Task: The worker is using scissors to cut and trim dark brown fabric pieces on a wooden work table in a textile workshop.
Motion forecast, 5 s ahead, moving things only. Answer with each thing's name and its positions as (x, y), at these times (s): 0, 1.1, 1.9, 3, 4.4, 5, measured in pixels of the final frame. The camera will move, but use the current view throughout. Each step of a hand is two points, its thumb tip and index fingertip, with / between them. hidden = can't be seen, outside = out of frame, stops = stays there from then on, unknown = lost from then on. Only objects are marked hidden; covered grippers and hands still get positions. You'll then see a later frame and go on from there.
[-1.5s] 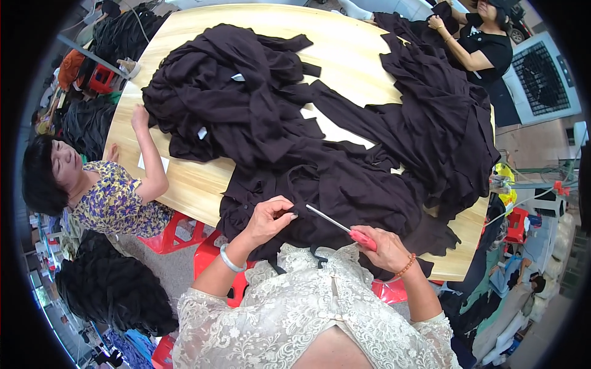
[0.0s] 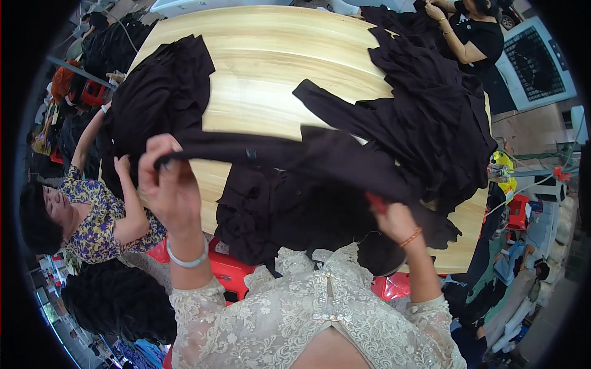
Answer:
red-handled tool with metal tip: (375, 200) (350, 222) (396, 214) (375, 261) (350, 261) (350, 261)
dark brown shirt: (328, 159) (323, 77) stops
dark brown shirt: (309, 214) (309, 214) (328, 214) (344, 208) (345, 211) (325, 213)
left hand: (177, 163)/(172, 150) (292, 196)/(296, 188) (245, 226)/(246, 223) (334, 221)/(335, 223) (306, 226)/(305, 212) (293, 239)/(290, 229)
right hand: (372, 206)/(380, 204) (342, 248)/(358, 233) (397, 235)/(405, 230) (377, 274)/(383, 266) (356, 275)/(360, 263) (359, 273)/(360, 262)

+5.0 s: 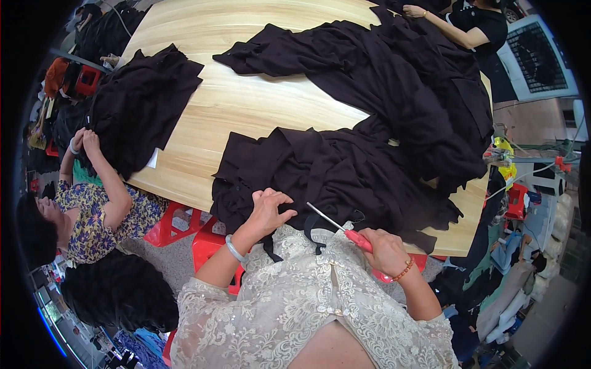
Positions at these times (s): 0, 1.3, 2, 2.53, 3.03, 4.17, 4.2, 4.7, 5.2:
red-handled tool with metal tip: (353, 236) (335, 180) (361, 228) (338, 223) hidden (431, 132) (428, 130) (402, 105) (525, 194)
dark brown shirt: (328, 180) (330, 171) (335, 173) (347, 175) (339, 80) (307, 104) (306, 105) (305, 83) (300, 68)
dark brown shirt: hidden hidden hidden hidden hidden (421, 134) (421, 134) (403, 122) (458, 171)
left hand: (293, 213)/(290, 204) (298, 202)/(298, 200) (293, 195)/(296, 191) (286, 182)/(291, 176) (150, 55)/(153, 42) (198, 98)/(203, 84) (197, 98)/(202, 85) (305, 131)/(329, 103) (316, 79)/(320, 64)
right hand: (362, 248)/(363, 237) (333, 196)/(335, 187) (367, 241)/(369, 229) (347, 236)/(346, 223) (405, 139)/(409, 138) (421, 138)/(426, 153) (420, 137)/(426, 152) (392, 129)/(405, 125) (501, 206)/(506, 200)

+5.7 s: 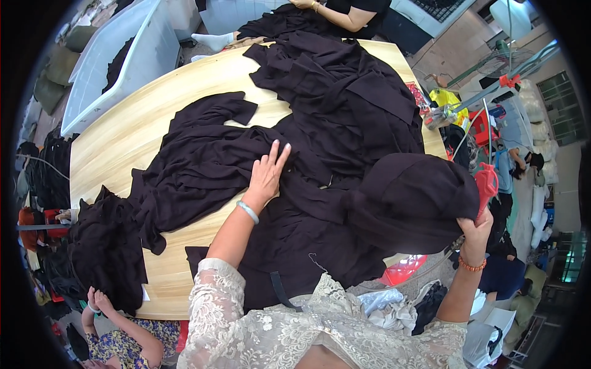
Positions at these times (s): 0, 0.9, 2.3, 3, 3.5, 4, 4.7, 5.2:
red-handled tool with metal tip: (486, 179) (504, 165) (443, 179) (338, 210) (341, 221) (351, 222) (353, 264) (348, 259)
dark brown shirt: (212, 161) (197, 167) stops
dark brown shirt: (406, 203) (399, 203) (304, 257) (303, 222) (293, 231) (298, 227) (304, 223) (302, 223)
left hand: (273, 176)/(287, 146) (338, 236)/(334, 189) (200, 260)/(193, 246) (259, 250)/(261, 247) (284, 302)/(281, 299) (283, 255)/(291, 254) (289, 241)/(290, 245) (265, 233)/(271, 235)
right hand: (458, 216)/(462, 196) (485, 218)/(474, 188) (421, 190)/(420, 184) (345, 235)/(346, 220) (344, 246)/(346, 227) (362, 239)/(366, 230) (362, 274)/(369, 266) (352, 267)/(353, 258)

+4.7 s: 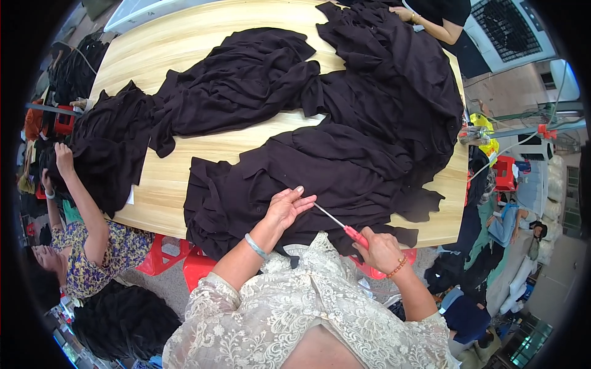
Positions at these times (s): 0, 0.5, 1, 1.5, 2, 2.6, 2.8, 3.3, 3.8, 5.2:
red-handled tool with metal tip: (352, 232) (349, 225) (329, 204) (324, 205) (345, 208) (350, 227) (345, 236) (344, 234) (334, 236) (317, 237)
left hand: (298, 187)/(298, 191) (279, 170)/(283, 174) (280, 172)/(281, 178) (280, 172)/(282, 177) (287, 193)/(282, 189) (293, 212)/(285, 208) (289, 213)/(284, 208) (286, 221)/(277, 216) (273, 224)/(269, 218) (253, 225)/(254, 219)
right hand: (357, 246)/(366, 240) (351, 234)/(354, 226) (334, 219)/(344, 214) (329, 220)/(338, 214) (348, 220)/(352, 212) (356, 238)/(360, 229) (355, 248)/(359, 240) (352, 246)/(355, 236) (345, 246)/(345, 237) (322, 246)/(323, 236)

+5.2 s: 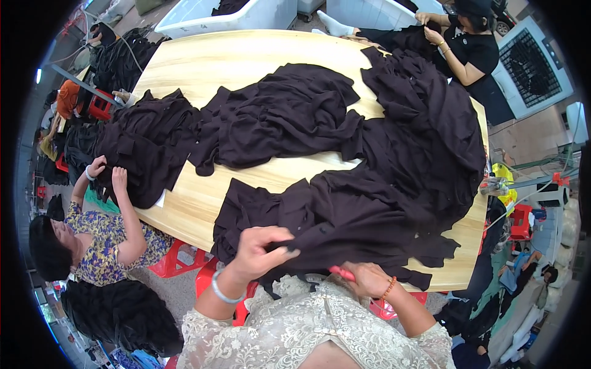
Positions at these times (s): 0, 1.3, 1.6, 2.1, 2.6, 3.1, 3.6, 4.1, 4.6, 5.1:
red-handled tool with metal tip: (340, 271) (339, 251) (313, 268) (311, 260) (295, 249) (288, 248) (316, 246) (302, 266) (304, 253) (300, 233)
dark brown shirt: (356, 221) (274, 117) stops
dark brown shirt: (259, 208) (310, 229) (307, 225) (297, 223) (296, 220) (297, 220) (295, 224) (298, 224) (292, 222) (299, 222)
left hand: (291, 251)/(293, 246) (256, 237)/(251, 240) (256, 238)/(253, 240) (257, 236)/(256, 238) (249, 220)/(248, 222) (247, 219)/(247, 221) (253, 251)/(249, 243) (249, 250)/(247, 244) (255, 246)/(256, 241) (273, 252)/(273, 249)
right hand: (343, 280)/(345, 271) (351, 260)/(353, 248) (328, 276)/(331, 269) (319, 272)/(323, 263) (302, 261)/(310, 253) (297, 261)/(305, 252) (319, 258)/(324, 250) (316, 275)/(315, 264) (306, 266)/(306, 251) (296, 247)/(298, 239)

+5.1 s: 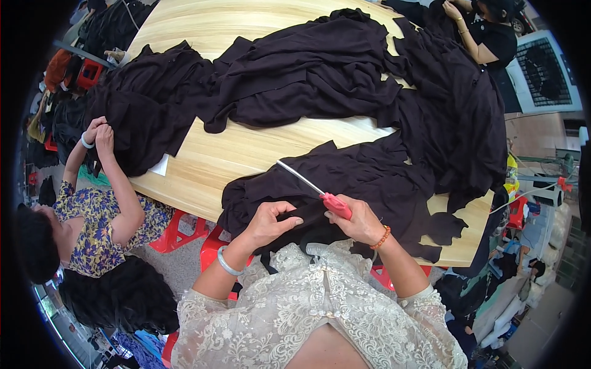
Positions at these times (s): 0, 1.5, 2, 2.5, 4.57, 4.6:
red-handled tool with metal tip: (331, 201) (358, 239) (349, 243) hidden (343, 235) (342, 239)
dark brown shirt: (332, 189) (331, 188) (333, 189) (310, 164) (308, 77) (308, 77)
dark brown shirt: hidden hidden hidden (313, 243) (334, 191) (334, 191)
left hand: (301, 222)/(299, 219) (286, 220)/(290, 213) (286, 214)/(291, 211) (156, 198)/(148, 194) (299, 194)/(299, 200) (299, 194)/(299, 200)
right hand: (327, 216)/(328, 208) (360, 247)/(364, 239) (355, 256)/(361, 247) (351, 211)/(349, 200) (354, 250)/(359, 241) (353, 249)/(358, 240)

